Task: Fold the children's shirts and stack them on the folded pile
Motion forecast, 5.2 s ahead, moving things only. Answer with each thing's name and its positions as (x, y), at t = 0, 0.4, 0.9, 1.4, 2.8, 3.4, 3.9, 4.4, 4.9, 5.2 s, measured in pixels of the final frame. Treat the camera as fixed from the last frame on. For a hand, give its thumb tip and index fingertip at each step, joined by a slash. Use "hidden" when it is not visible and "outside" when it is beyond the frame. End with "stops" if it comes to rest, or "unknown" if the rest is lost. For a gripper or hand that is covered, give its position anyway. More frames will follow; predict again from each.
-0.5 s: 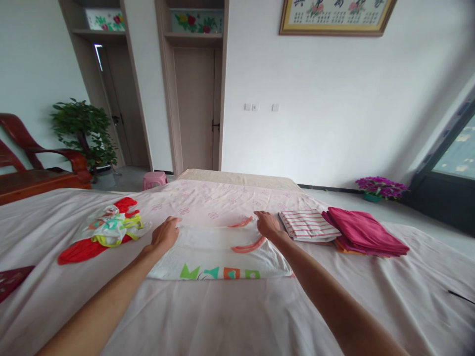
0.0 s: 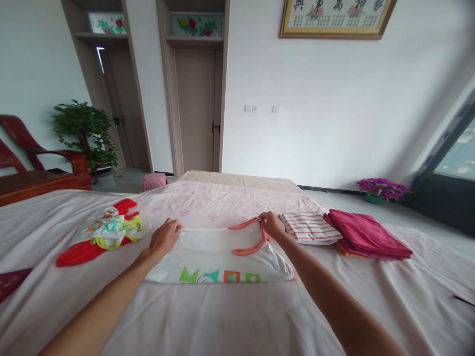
left hand: (176, 231)/(180, 230) (168, 243)/(173, 242) (162, 246)/(171, 249) (220, 253)/(221, 241) (151, 272)/(147, 274) (152, 272)/(150, 274) (151, 271)/(150, 272) (153, 273)/(155, 268) (176, 253)/(184, 247) (169, 254)/(178, 251)
right hand: (264, 222)/(258, 221) (271, 237)/(264, 234) (279, 243)/(268, 241) (233, 252)/(235, 236) (244, 273)/(244, 279) (244, 272)/(246, 278) (244, 271)/(245, 278) (246, 276)/(247, 283) (254, 247)/(247, 243) (257, 248)/(251, 249)

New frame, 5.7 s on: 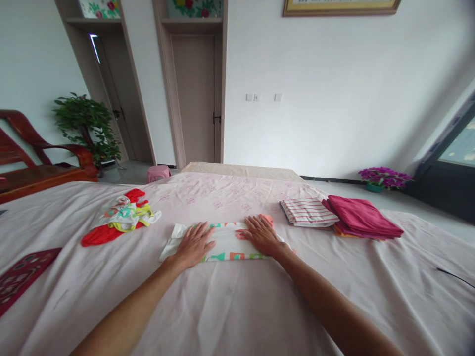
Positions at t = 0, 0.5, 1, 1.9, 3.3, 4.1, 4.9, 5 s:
white printed shirt with orange trim: (226, 242) (220, 244) (219, 243) (221, 242) (251, 243) (244, 244) (243, 250) (250, 250)
left hand: (213, 243)/(214, 230) (178, 230)/(177, 226) (174, 236)/(171, 239) (180, 231)/(177, 231) (246, 225)/(243, 225) (227, 238)/(227, 232) (244, 222)/(234, 208) (252, 220)/(242, 209)
right hand: (245, 234)/(243, 222) (249, 231)/(248, 220) (225, 249)/(218, 241) (228, 243)/(227, 224) (270, 220)/(265, 209) (246, 233)/(242, 229) (255, 212)/(243, 219) (256, 214)/(247, 222)

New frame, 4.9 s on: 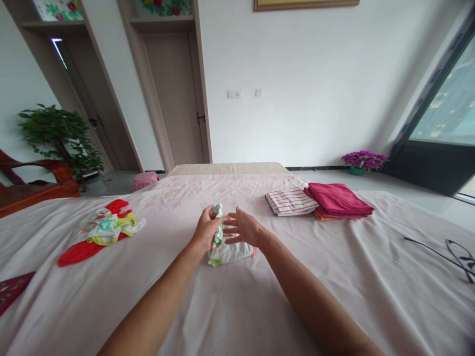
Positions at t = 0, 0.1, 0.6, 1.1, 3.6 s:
white printed shirt with orange trim: (226, 245) (234, 244) (238, 239) (232, 241) (281, 198)
left hand: (224, 218)/(216, 205) (233, 216)/(224, 206) (241, 243)/(237, 227) (205, 243)/(206, 229) unknown
right hand: (236, 208)/(226, 216) (237, 209)/(229, 218) (247, 222)/(247, 213) (226, 229)/(232, 209) (241, 223)/(237, 223)

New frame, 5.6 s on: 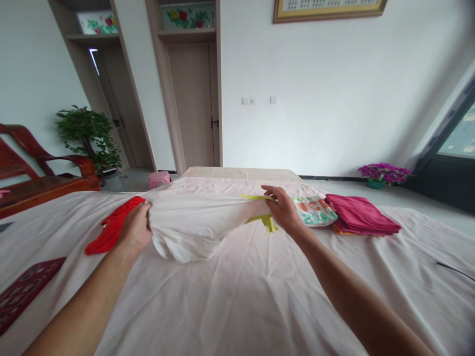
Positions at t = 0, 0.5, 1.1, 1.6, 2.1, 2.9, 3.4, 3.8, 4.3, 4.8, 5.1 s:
white printed shirt with yellow trim: (204, 223) (219, 200) (224, 239) (222, 245) (221, 246) (222, 246) (220, 235) (220, 234) (220, 232) (217, 237) (217, 236)
right hand: (270, 202)/(262, 189) (276, 168)/(270, 166) (291, 259)/(279, 262) (272, 238)/(259, 237) (246, 229)/(246, 218) (297, 272)/(283, 272) (266, 221)/(260, 220) (258, 224)/(255, 221) (252, 230)/(249, 224) (249, 205)/(247, 200) (249, 206)/(246, 205)

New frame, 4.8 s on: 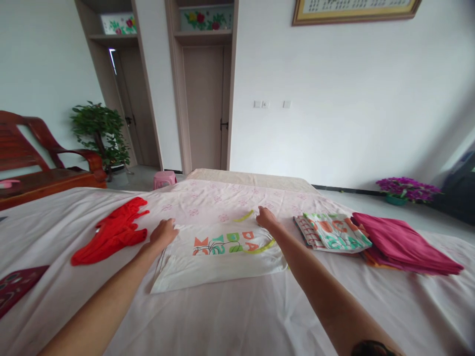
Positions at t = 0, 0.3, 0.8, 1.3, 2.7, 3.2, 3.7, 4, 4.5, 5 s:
white printed shirt with yellow trim: (221, 253) (221, 252) (222, 258) (224, 259) (221, 259) (221, 260) (237, 258) (251, 256) (253, 256) (245, 255)
left hand: (177, 229)/(175, 222) (176, 228)/(175, 227) (167, 250)/(172, 242) (157, 253)/(167, 256) (170, 255)/(155, 253) (174, 249)/(171, 253) (204, 232)/(202, 234) (236, 240)/(234, 239) (231, 241)/(231, 237) (225, 248)/(221, 248)
right hand: (260, 218)/(257, 211) (260, 219)/(256, 217) (272, 233)/(267, 231) (283, 235)/(273, 233) (258, 236)/(261, 222) (243, 259)/(243, 239) (263, 236)/(258, 225) (276, 237)/(270, 222) (273, 239)/(267, 224) (245, 263)/(243, 243)

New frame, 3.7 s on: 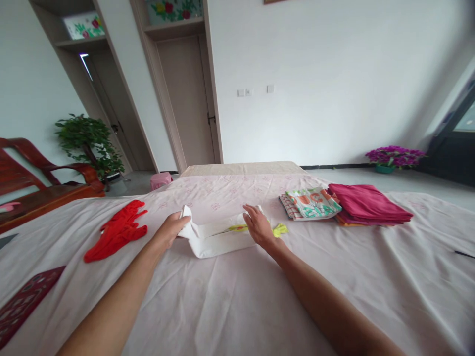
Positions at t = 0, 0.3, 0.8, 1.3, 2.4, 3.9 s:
white printed shirt with yellow trim: (224, 235) (238, 233) (240, 232) (233, 233) (214, 238) (200, 242)
left hand: (193, 217)/(192, 220) (223, 221)/(222, 221) (220, 223)/(221, 220) (215, 229)/(213, 231) (199, 233)/(197, 224) unknown
right hand: (245, 215)/(242, 206) (257, 213)/(253, 203) (254, 216)/(249, 204) (232, 239)/(231, 223) (239, 215)/(233, 214) (197, 250)/(198, 233)

